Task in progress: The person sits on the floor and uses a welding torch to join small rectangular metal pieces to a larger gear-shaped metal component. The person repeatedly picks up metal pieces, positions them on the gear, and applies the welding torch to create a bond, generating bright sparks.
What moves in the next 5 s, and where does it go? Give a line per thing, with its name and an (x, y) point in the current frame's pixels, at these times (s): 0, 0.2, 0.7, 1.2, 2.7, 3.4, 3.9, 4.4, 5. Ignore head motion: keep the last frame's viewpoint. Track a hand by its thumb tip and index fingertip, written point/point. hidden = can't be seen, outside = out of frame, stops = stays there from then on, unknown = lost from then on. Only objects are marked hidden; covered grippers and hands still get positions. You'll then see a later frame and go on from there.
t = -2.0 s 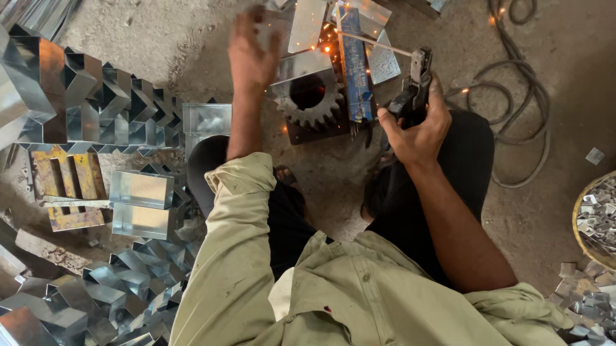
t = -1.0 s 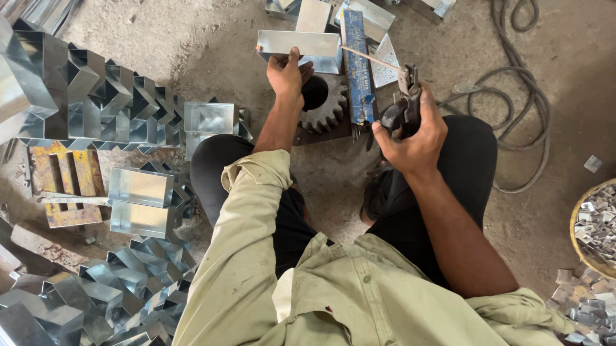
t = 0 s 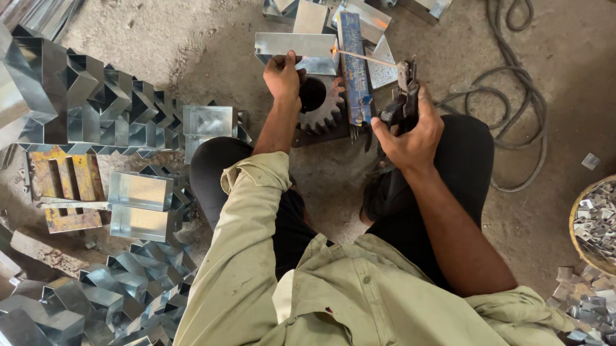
welding electrode holder with rod: (405, 99) (405, 100) (406, 99) (420, 93) (415, 96) (396, 98) (408, 105) (408, 111) (401, 103)
rectangular sheet-metal box: (199, 144) (199, 144) (199, 144) (199, 144) (199, 144) (199, 144) (188, 133) (291, 76) (308, 71)
left hand: (291, 51)/(292, 57) (291, 51)/(292, 57) (293, 51)/(291, 55) (292, 51)/(292, 56) (212, 181)/(208, 175) (223, 173)/(221, 165) (172, 136)/(181, 136) (299, 58)/(303, 56) (279, 39)/(284, 36)
right hand: (375, 118)/(411, 80) (374, 118)/(409, 78) (377, 117)/(401, 85) (386, 110)/(418, 78) (388, 111)/(421, 81) (375, 111)/(399, 82) (377, 120)/(409, 89) (380, 123)/(420, 89) (373, 120)/(410, 81)

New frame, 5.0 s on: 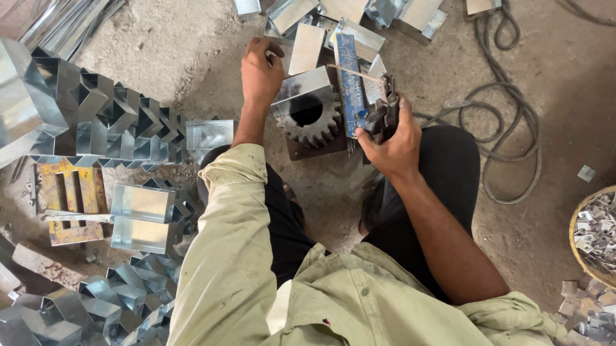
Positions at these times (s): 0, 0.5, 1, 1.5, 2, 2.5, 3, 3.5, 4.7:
welding electrode holder with rod: (385, 112) (384, 112) (383, 111) (387, 110) (397, 106) (393, 109) (382, 116) (382, 114) (401, 104)
rectangular sheet-metal box: (300, 86) (300, 86) (300, 86) (300, 86) (300, 86) (284, 69) (287, 77) (288, 76) (289, 87)
left hand: (272, 58)/(277, 55) (267, 53)/(273, 49) (270, 54)/(276, 50) (274, 52)/(273, 41) (286, 74)/(277, 52) (285, 67)/(277, 62) (283, 76)/(283, 81) stops
right hand: (360, 129)/(392, 92) (360, 127)/(393, 89) (359, 127)/(389, 90) (362, 128)/(387, 93) (368, 122)/(398, 91) (364, 124)/(397, 96) (358, 133)/(389, 92) (359, 132)/(385, 95) (372, 122)/(401, 89)

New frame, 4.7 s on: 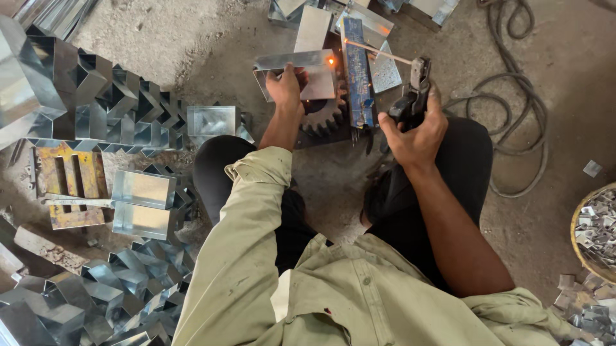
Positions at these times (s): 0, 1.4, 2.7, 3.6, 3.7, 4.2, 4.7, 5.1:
welding electrode holder with rod: (413, 96) (398, 104) (412, 98) (396, 106) (394, 105) (393, 102) (394, 103) (413, 98)
rectangular sheet-metal box: (295, 75) (304, 77) (304, 77) (299, 59) (301, 59) stops
left hand: (291, 62)/(290, 64) (290, 52)/(294, 41) (279, 61)/(273, 30) (296, 62)/(290, 58) (297, 60)/(293, 59) (298, 63)/(296, 66) (301, 64)/(303, 68) (300, 63)/(297, 59)
right hand: (382, 113)/(414, 80) (372, 122)/(398, 87) (382, 114)/(413, 78) (371, 122)/(407, 81) (370, 122)/(406, 81) (369, 120)/(399, 82) (372, 121)/(396, 84) (380, 113)/(410, 87)

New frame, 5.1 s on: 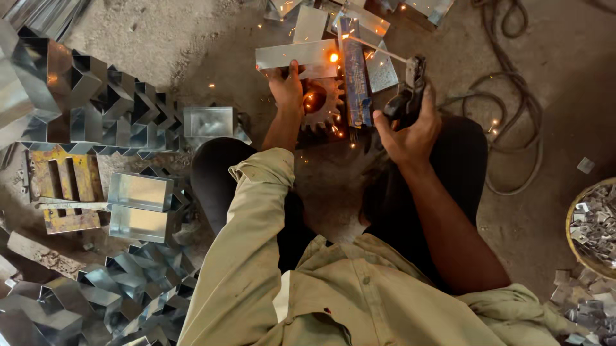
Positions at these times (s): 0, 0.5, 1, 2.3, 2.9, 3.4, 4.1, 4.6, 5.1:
welding electrode holder with rod: (409, 96) (411, 96) (406, 102) (378, 91) (388, 100) (383, 103) (370, 99) (371, 98) (378, 96)
rectangular sheet-metal box: (208, 122) (208, 122) (208, 122) (204, 117) (227, 35) (279, 69) (290, 74) stops
left hand: (294, 62)/(291, 58) (286, 62)/(286, 61) outside (214, 142)/(214, 134) (237, 63)/(212, 26) (296, 82)/(297, 51) (267, 58)/(272, 29) (248, 55)/(252, 29) (247, 52)/(253, 32)
right hand: (376, 112)/(405, 85) (379, 110)/(422, 76) (378, 112)/(404, 97) (354, 106)/(376, 88) (361, 106)/(388, 87) (356, 116)/(389, 91) (347, 115)/(376, 85) (348, 116)/(377, 83) (354, 114)/(380, 84)

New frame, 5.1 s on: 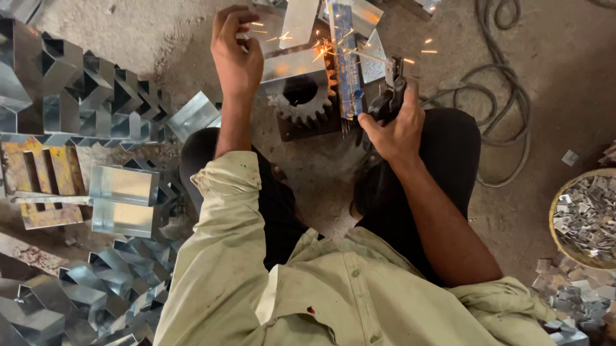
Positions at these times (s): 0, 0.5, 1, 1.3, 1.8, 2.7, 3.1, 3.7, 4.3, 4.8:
rectangular sheet-metal box: (292, 67) (292, 67) (292, 67) (292, 67) (292, 67) (292, 67) (292, 67) (294, 60) (288, 45) (289, 46)
left hand: (248, 40)/(255, 18) (253, 40)/(262, 21) (253, 40)/(262, 20) (252, 40)/(263, 18) (238, 38)/(246, 15) (239, 37)/(249, 15) (243, 42)/(247, 15) (299, 73)/(279, 52) (283, 46)/(289, 54) (282, 48)/(291, 54)

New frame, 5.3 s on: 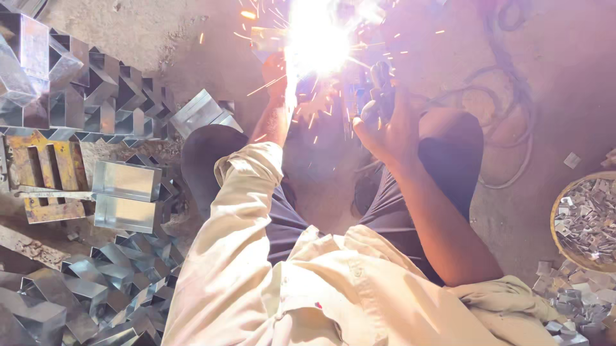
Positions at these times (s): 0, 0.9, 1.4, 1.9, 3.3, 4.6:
welding electrode holder with rod: (380, 98) (389, 97) (393, 96) (386, 98) (395, 94) (391, 94)
rectangular sheet-metal box: (292, 47) (290, 50) (284, 60) (292, 69) (292, 70) (282, 38)
left hand: (289, 54)/(291, 54) (282, 52)/(289, 56) (292, 84)/(295, 75) (292, 63)/(302, 53) (199, 14)/outside (289, 44)/(285, 44)
right hand: (359, 118)/(383, 84) (362, 114)/(394, 80) (365, 112)/(400, 78) (361, 115)/(392, 83) stops

